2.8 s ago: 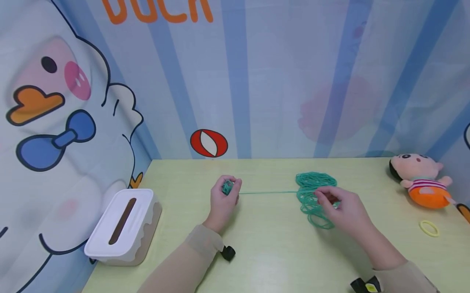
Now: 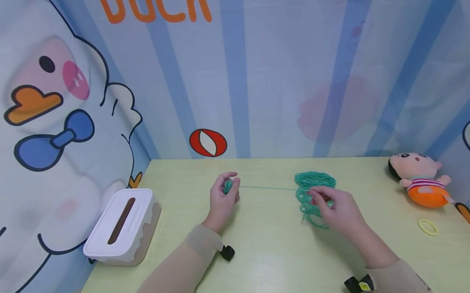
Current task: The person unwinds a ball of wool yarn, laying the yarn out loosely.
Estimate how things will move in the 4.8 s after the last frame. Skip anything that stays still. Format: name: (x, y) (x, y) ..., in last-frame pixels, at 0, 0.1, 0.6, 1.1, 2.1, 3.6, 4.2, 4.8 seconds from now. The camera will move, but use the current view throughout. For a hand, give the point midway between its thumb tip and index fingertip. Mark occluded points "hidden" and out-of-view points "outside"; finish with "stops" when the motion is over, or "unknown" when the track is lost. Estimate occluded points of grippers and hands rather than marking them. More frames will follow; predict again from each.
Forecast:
green wool yarn: (228, 187) (229, 187) (229, 185) (233, 187) (235, 188) (239, 189) (233, 188) (239, 191)
right hand: (302, 190) (307, 190) (325, 194) (322, 200) (258, 190) (314, 191) (328, 200) (306, 197)

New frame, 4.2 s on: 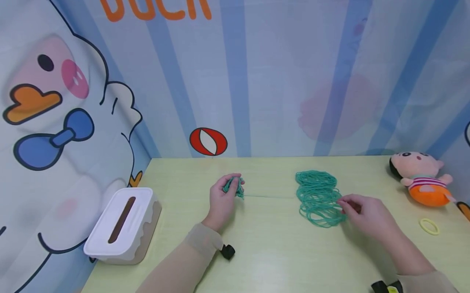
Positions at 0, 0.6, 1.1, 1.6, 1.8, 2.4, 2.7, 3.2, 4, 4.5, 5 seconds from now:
green wool yarn: (234, 187) (239, 190) (242, 191) (243, 192) (244, 192) (249, 193) stops
left hand: (240, 174) (246, 179) (249, 181) stops
right hand: (329, 199) (306, 196) (253, 195) (261, 196) (269, 193) (282, 188) (289, 184) (303, 184) (311, 193) (321, 198) (324, 186)

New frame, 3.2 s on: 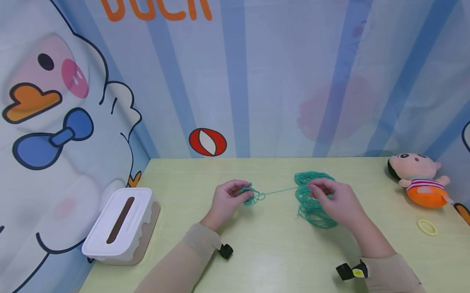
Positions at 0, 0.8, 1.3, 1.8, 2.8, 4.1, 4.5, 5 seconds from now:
right hand: (302, 185) (310, 194) (320, 198) (323, 187) (296, 197) (258, 197) (266, 194) (292, 191)

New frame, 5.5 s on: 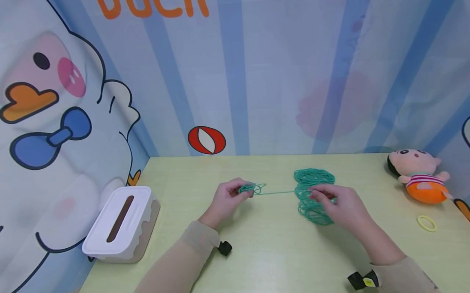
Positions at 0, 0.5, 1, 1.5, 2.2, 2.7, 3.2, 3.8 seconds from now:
right hand: (305, 188) (317, 192) (318, 197) (255, 197) (276, 192) (291, 189) (316, 186) (304, 193)

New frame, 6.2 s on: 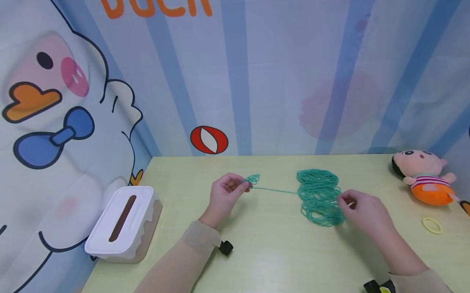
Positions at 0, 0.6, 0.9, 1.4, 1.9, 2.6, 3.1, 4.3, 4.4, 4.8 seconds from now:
right hand: (327, 195) (264, 190) (258, 192) (279, 189) (302, 186) (312, 203) (270, 194) (301, 188) (301, 188) (310, 187)

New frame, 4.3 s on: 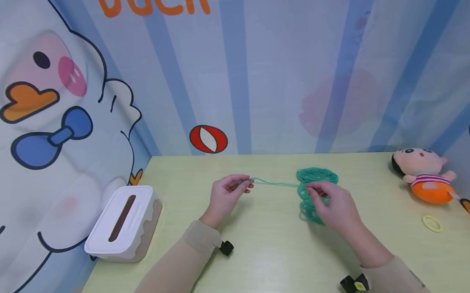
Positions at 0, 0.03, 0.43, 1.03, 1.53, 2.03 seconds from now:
right hand: (300, 187) (301, 187) (310, 186) (335, 189) (310, 193) (258, 193)

